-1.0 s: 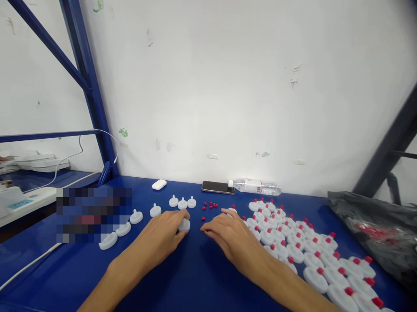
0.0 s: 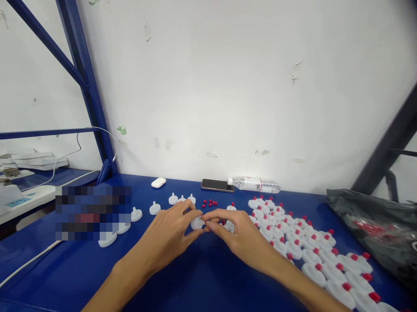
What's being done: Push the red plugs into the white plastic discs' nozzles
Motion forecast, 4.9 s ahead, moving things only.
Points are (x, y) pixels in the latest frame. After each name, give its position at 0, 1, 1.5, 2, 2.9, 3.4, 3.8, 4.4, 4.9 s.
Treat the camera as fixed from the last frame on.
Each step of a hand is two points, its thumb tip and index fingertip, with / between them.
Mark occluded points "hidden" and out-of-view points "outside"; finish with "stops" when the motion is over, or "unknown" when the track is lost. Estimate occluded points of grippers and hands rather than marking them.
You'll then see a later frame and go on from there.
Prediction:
white plastic disc with nozzle: (197, 224) (203, 230) (193, 242) stops
white plastic disc with nozzle: (155, 209) (155, 209) (155, 209) (157, 208) (179, 224) (184, 216) (187, 212) (193, 208) (193, 211)
small red plug: hidden hidden hidden hidden hidden (212, 207) (199, 211) hidden hidden
left hand: (200, 227)/(202, 218) (209, 235)/(207, 221) (197, 223)/(196, 215) (156, 218)/(162, 204) (182, 229)/(178, 220) (183, 219)/(188, 208) (186, 218)/(192, 205) (198, 210)/(202, 200) (200, 212)/(202, 206)
right hand: (207, 223)/(199, 222) (209, 225)/(204, 210) (220, 211)/(207, 198) (222, 213)/(208, 202) (217, 207)/(219, 204) (211, 207)/(211, 210) (197, 211)/(194, 216) (194, 214)/(200, 217) (192, 221)/(199, 221)

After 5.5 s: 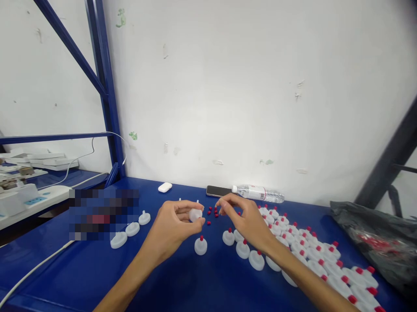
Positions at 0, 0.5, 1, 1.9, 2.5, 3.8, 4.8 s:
white plastic disc with nozzle: (201, 247) (219, 250) (225, 256) stops
white plastic disc with nozzle: (195, 215) (190, 230) (198, 237) stops
white plastic disc with nozzle: (188, 208) (188, 208) (189, 209) (191, 209) (199, 205) (209, 212) (216, 214)
small red plug: hidden hidden hidden (220, 235) hidden hidden (218, 208)
left hand: (206, 216)/(203, 209) (197, 226)/(201, 232) (193, 209)/(190, 200) (192, 214)/(189, 206) (207, 208)/(204, 200) (216, 210)/(222, 209) (205, 201)/(204, 197)
right hand: (220, 202)/(216, 211) (207, 230)/(215, 243) (220, 213)/(220, 213) (219, 226)/(222, 229) (219, 235)/(220, 236) (213, 211)/(209, 212) (219, 211)/(217, 212)

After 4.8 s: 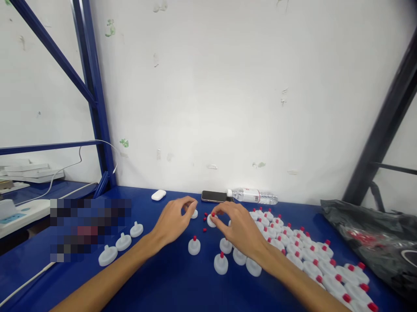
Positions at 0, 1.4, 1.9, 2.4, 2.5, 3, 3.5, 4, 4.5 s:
white plastic disc with nozzle: (211, 221) hidden hidden hidden hidden (224, 227) stops
white plastic disc with nozzle: hidden (197, 218) (198, 219) (200, 221) (201, 218) (205, 214) (201, 217) (186, 225) (186, 225)
left hand: (200, 208)/(198, 204) (205, 223)/(205, 216) (207, 222)/(207, 216) (209, 223)/(210, 220) (210, 223)/(214, 218) (209, 213)/(210, 211) (205, 212)/(206, 212) (198, 214)/(196, 208) (197, 215)/(195, 207)
right hand: (214, 218)/(212, 219) (209, 221)/(206, 220) (210, 219)/(206, 219) (209, 221)/(205, 220) (210, 220)/(206, 219) (209, 221)/(203, 207) (219, 210)/(211, 208) (212, 215)/(213, 215) (210, 214)/(212, 212)

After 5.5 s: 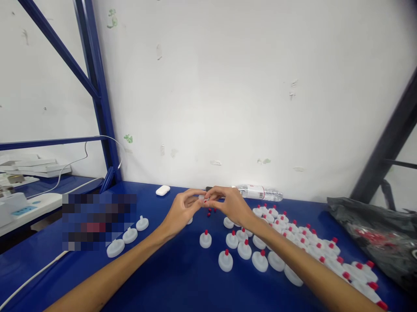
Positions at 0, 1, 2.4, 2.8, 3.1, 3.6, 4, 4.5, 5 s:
white plastic disc with nozzle: (201, 199) (203, 203) (208, 224) stops
white plastic disc with nozzle: (142, 224) (142, 224) (144, 225) (153, 231) (156, 235) (188, 200) (197, 203) (199, 205) (207, 205)
small red plug: (205, 200) hidden (209, 217) stops
left hand: (208, 200)/(209, 193) (207, 206)/(207, 201) (162, 203)/(159, 196) (165, 219)/(161, 213) (170, 227)/(169, 219) (197, 202)/(196, 190) (205, 205)/(203, 192) (208, 209)/(207, 193) (207, 206)/(212, 190)
right hand: (203, 202)/(204, 202) (216, 207)/(213, 208) (216, 210)/(219, 211) (218, 203)/(217, 209) (219, 205)/(217, 211) (208, 195)/(206, 197) (204, 202)/(201, 204) (204, 200)/(201, 202) (202, 204)/(203, 203)

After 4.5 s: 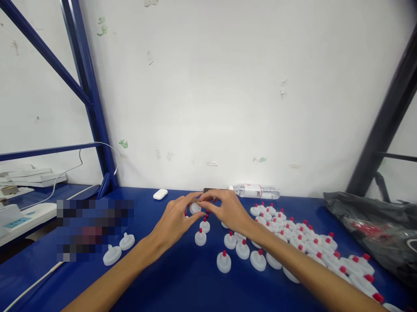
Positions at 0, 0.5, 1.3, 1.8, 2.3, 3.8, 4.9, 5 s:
white plastic disc with nozzle: (195, 207) (202, 207) (199, 206) (220, 211) hidden (221, 215) stops
white plastic disc with nozzle: (126, 242) (126, 242) (126, 242) (139, 240) (147, 239) (193, 205) (197, 204) (197, 206)
left hand: (204, 211)/(203, 195) (203, 208)/(207, 191) (205, 204)/(206, 202) (173, 201)/(169, 194) (168, 225)/(167, 219) (197, 209)/(196, 200) (200, 199)/(201, 198) (200, 200)/(200, 200)
right hand: (200, 202)/(197, 204) (198, 206)/(199, 205) (199, 207)/(197, 208) (216, 204)/(219, 204) (208, 217)/(209, 218) (201, 200)/(198, 204) (203, 190)/(198, 204) (202, 190)/(197, 206)

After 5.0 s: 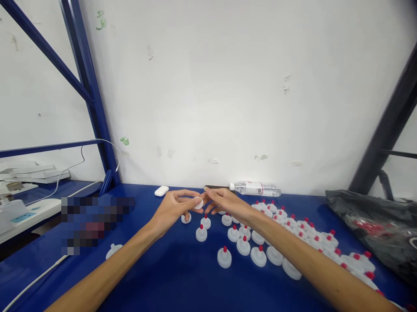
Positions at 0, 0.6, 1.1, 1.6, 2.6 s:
white plastic disc with nozzle: (198, 203) (197, 203) (186, 226) stops
left hand: (201, 197)/(201, 197) (201, 199)/(200, 199) (200, 219)/(195, 221) (205, 229)/(201, 226) (137, 245)/(138, 244)
right hand: (203, 187)/(198, 203) (203, 190)/(196, 203) (212, 211)/(209, 213) (211, 207)/(209, 209) (199, 206)/(196, 208)

